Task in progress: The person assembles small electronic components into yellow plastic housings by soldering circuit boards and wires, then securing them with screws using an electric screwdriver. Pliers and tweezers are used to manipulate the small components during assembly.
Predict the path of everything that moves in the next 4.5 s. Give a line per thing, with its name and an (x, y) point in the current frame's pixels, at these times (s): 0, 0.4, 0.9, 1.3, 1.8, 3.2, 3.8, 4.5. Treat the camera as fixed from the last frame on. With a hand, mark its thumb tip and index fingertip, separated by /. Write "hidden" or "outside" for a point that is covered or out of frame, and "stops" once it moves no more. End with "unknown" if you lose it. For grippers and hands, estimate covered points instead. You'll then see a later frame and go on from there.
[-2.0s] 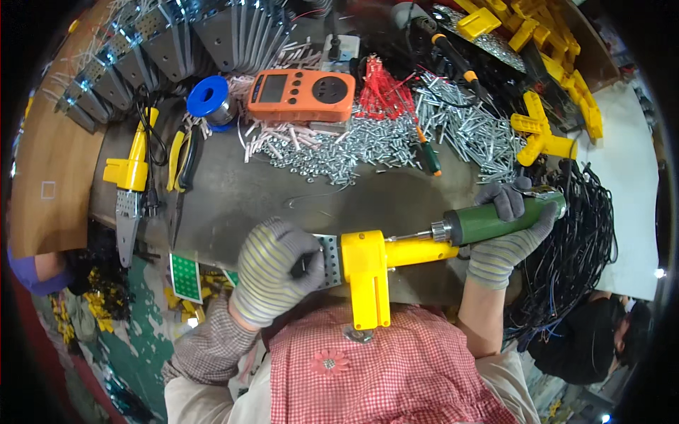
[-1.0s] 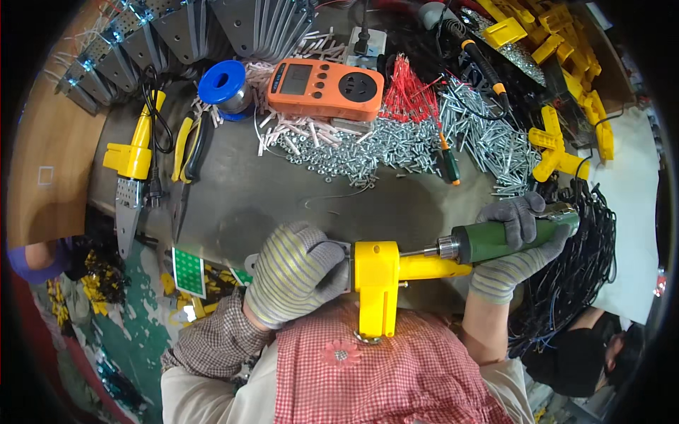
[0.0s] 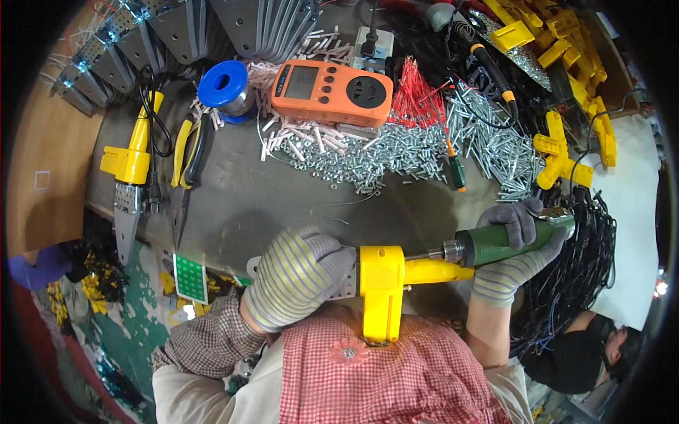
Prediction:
assembled yellow heating tool with metal plate: (382, 272) (383, 274) (380, 274) (380, 274) (380, 274) (377, 264) (374, 258) (374, 259)
green electric screwdriver: (504, 241) (504, 242) (513, 281) (507, 284) (504, 281) (503, 275) (500, 271) (497, 267)
left hand: (345, 278)/(351, 254) (343, 277)/(352, 255) (304, 180)/(302, 169) (312, 171)/(314, 157) (303, 175)/(309, 160) (346, 295)/(341, 287) (342, 288)/(335, 279) (338, 288)/(334, 275)
right hand: (571, 230)/(544, 211) (574, 238)/(547, 212) (575, 288)/(557, 261) (567, 287)/(549, 262) (564, 286)/(545, 264) (563, 278)/(543, 264) (562, 270)/(542, 251) (561, 269)/(538, 242)

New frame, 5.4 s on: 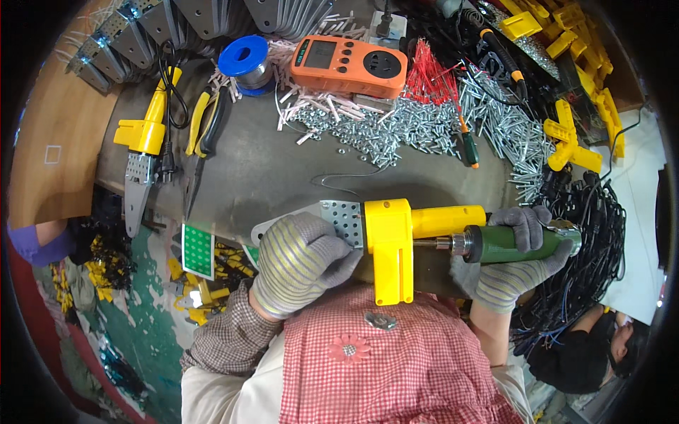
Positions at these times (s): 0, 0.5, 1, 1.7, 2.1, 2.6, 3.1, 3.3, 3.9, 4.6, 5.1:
assembled yellow heating tool with metal plate: (388, 226) (388, 226) (387, 226) (386, 226) (380, 234) (410, 246) (410, 246) (410, 246) (404, 242) (397, 240) (308, 223)
green electric screwdriver: (512, 243) (512, 244) (515, 244) (513, 246) (516, 251) (526, 256) (529, 234) (524, 231) (527, 228) (608, 265) (560, 199)
yellow and black needle-nose pliers: (199, 147) (199, 147) (199, 147) (199, 147) (199, 147) (199, 147) (205, 173) (343, 226) (330, 197) (236, 145) (236, 145)
left hand: (353, 258)/(342, 252) (351, 260)/(345, 249) (350, 258)/(350, 244) (344, 260)/(350, 245) (344, 255)/(341, 237) (248, 162)/(223, 134) (229, 173)/(213, 105) (381, 229)/(352, 102) (393, 207)/(382, 144) (278, 163)/(259, 119) (280, 258)/(282, 202)
right hand: (575, 242)/(550, 218) (577, 244)/(553, 221) (580, 246)/(554, 224) (574, 249)/(553, 223) (586, 273)/(559, 219) (584, 264)/(571, 230) (586, 233)/(571, 204) (582, 231)/(566, 203) (561, 228)/(563, 206) (634, 283)/(633, 234) (567, 179)/(589, 172)

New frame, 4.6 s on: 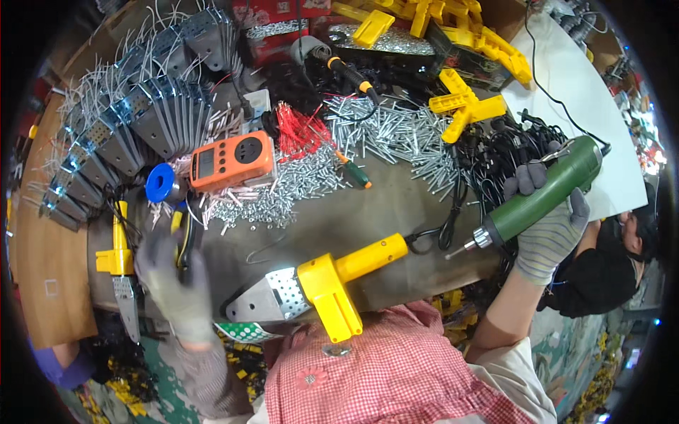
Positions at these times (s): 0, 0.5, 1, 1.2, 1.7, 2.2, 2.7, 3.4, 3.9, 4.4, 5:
assembled yellow heating tool with metal plate: (320, 279) (251, 292) (249, 292) (230, 278) (234, 247) (223, 250) (223, 250) (223, 250) (228, 248) (167, 394) outside
green electric screwdriver: (539, 197) (469, 165) (459, 159) stops
left hand: (208, 257)/(182, 232) (246, 326)/(224, 283) (234, 325)/(207, 286) (215, 304)/(188, 283) (207, 266)/(192, 253) (203, 341)/(198, 340) (261, 335)/(261, 322) (257, 342)/(245, 334) (236, 283)/(195, 246) (217, 401)/(152, 347) outside
right hand: (582, 193)/(554, 148) (466, 143)/(487, 121) (447, 153)/(438, 141) (386, 105)/(373, 75) (258, 122)/(237, 134) (249, 142)/(224, 146) (256, 335)/(248, 325) (243, 282)/(239, 276) (231, 221)/(221, 210) (111, 320)/(99, 296) (197, 291)/(193, 263)

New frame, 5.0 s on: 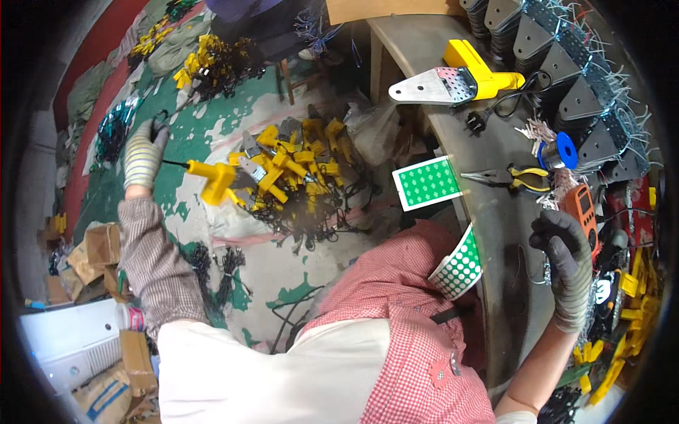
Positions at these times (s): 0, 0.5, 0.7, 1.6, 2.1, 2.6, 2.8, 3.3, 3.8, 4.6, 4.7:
assembled yellow heating tool with metal plate: (220, 177) (221, 199) (221, 199) hidden hidden hidden hidden hidden hidden hidden hidden
perforated metal heating plate with white wires: hidden hidden hidden (616, 134) (512, 306) (506, 304) (500, 301) (500, 298) (510, 304) (507, 310) (507, 310)
black plastic spacer ring: hidden hidden hidden hidden hidden (554, 336) (537, 346) (534, 369) (529, 353) (517, 334) (518, 334)
left hand: (170, 133)/(162, 131) (266, 211)/(263, 207) (327, 126)/(329, 118) (606, 168)/(609, 135) (498, 323)/(540, 306) (507, 333)/(543, 329) (505, 333)/(527, 331) (502, 341)/(513, 339) (508, 338)/(532, 334) (498, 341)/(551, 327) (498, 341)/(551, 327)
right hand: (554, 243)/(549, 218) (563, 326)/(558, 310) (547, 336)/(546, 322) (556, 337)/(559, 326) (602, 294)/(611, 287) (550, 350)/(558, 343) (528, 355)/(539, 351) (522, 370)/(554, 362) (512, 362)/(554, 343) (597, 345)/(598, 340) (596, 343)/(596, 339)

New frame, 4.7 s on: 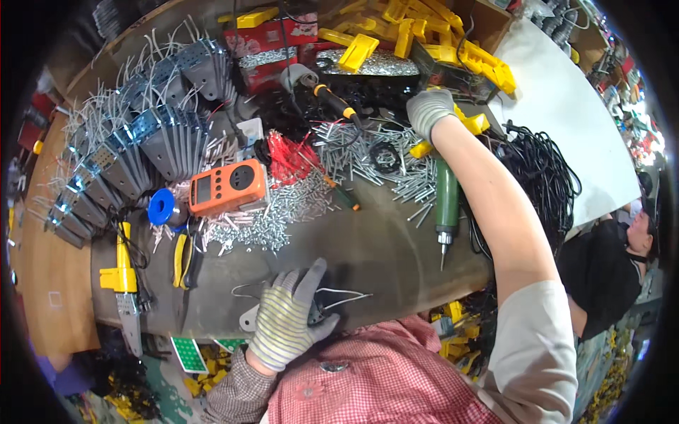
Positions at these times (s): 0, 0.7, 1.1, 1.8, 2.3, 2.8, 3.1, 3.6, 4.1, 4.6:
yellow T-shaped housing half: hidden (368, 252) (306, 224) (302, 247) (309, 256) (312, 254) (326, 251) (337, 290) (358, 284) (328, 285)
long silver screws: hidden hidden hidden (301, 259) (297, 258) (344, 229) (339, 248) (333, 276) (329, 297) hidden
left hand: (331, 320)/(323, 262) (318, 269)/(284, 210) (266, 267)/(251, 243) (270, 290)/(253, 259) (271, 297)/(259, 268) (274, 301)/(253, 271) (284, 301)/(258, 272) (284, 282)/(277, 241) (328, 324)/(312, 258) (317, 324)/(300, 256)
right hand: (422, 113)/(420, 110) (426, 264)/(414, 255) (418, 211)/(417, 209) (328, 268)/(326, 258) (329, 286)/(320, 282) (340, 235)/(336, 220) (347, 240)/(347, 224) (374, 289)/(351, 272) (388, 289)/(371, 272) (355, 292)/(342, 273)

